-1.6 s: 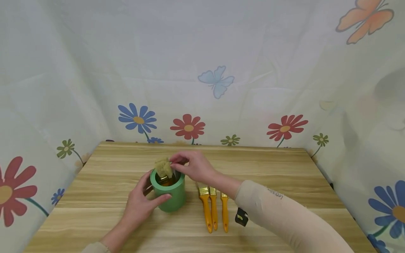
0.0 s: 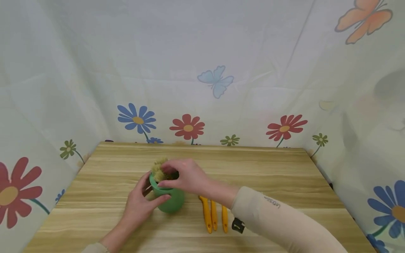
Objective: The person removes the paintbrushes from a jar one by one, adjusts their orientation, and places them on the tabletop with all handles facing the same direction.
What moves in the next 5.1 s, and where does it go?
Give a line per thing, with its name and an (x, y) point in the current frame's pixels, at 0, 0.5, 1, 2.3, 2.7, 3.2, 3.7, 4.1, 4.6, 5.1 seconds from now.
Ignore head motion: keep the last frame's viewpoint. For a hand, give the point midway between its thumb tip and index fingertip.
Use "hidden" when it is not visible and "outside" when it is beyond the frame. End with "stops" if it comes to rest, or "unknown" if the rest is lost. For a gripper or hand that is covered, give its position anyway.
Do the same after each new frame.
narrow yellow-handled paintbrush: hidden hidden (168, 177) (172, 168) (176, 159) (190, 145) (212, 158) (226, 168) (235, 188) (238, 197)
right hand: (156, 178) (160, 171) (166, 166) (169, 151) (176, 141) (193, 123) (214, 134) (227, 146) (233, 164) (235, 172)

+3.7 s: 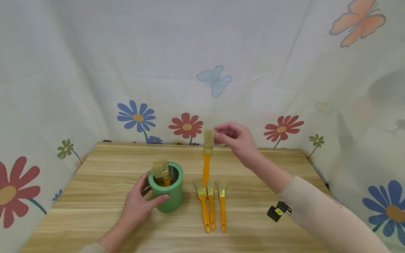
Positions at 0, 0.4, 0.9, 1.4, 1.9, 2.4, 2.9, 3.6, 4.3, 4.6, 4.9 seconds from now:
narrow yellow-handled paintbrush: (207, 156) (223, 159) (229, 179) (231, 190) (232, 193) (231, 195) (233, 196) (237, 197) stops
right hand: (211, 133) (223, 145) (230, 163) (232, 172) (231, 175) (231, 177) (234, 178) (227, 161) (198, 153) (185, 151) (174, 151)

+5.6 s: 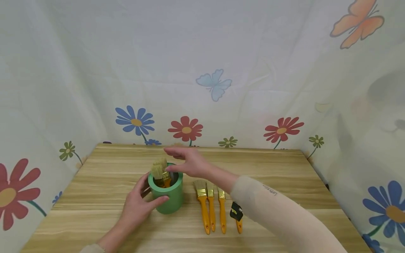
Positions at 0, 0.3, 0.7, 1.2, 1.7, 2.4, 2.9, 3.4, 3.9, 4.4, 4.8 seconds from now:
wide yellow-handled paintbrush: (166, 178) (166, 178) (166, 178) (167, 178) (168, 175) (172, 158) (186, 145) (206, 152) (228, 165) (241, 181) (250, 191)
right hand: (163, 159) (159, 160) (158, 161) (161, 161) (162, 154) (172, 134) (191, 119) (210, 125) (232, 138) (242, 155) (250, 164)

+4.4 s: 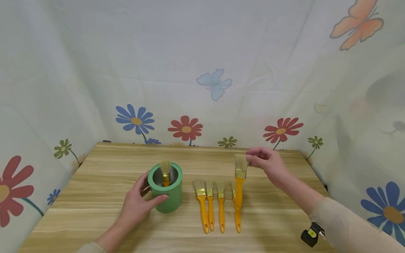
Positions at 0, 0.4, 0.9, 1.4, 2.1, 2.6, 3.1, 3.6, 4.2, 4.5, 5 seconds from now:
wide yellow-handled paintbrush: (240, 181) (244, 192) (253, 203) (254, 206) (250, 206) (249, 203) (255, 210) stops
right hand: (242, 155) (249, 163) (253, 171) (252, 175) (247, 176) (245, 176) (248, 175) (249, 166) (227, 158) (210, 157) (187, 158)

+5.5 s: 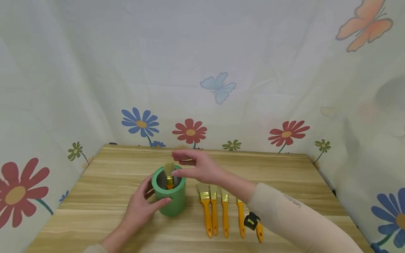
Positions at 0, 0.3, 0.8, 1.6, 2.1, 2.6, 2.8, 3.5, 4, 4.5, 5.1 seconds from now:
narrow yellow-handled paintbrush: (170, 182) (170, 182) (170, 182) (170, 182) (167, 182) (165, 182) (165, 180) (166, 174) (176, 162) (199, 153) (227, 168)
right hand: (170, 163) (165, 163) (162, 163) (164, 163) (164, 165) (159, 165) (160, 165) (165, 155) (180, 138) (206, 128) (228, 144)

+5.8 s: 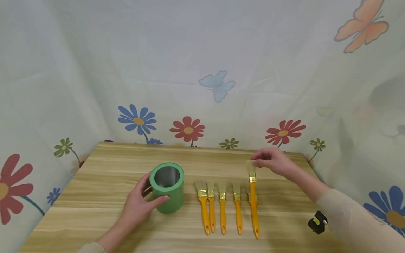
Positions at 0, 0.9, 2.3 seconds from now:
narrow yellow-handled paintbrush: (252, 186) (267, 205) (266, 207)
right hand: (248, 160) (259, 179) (262, 176)

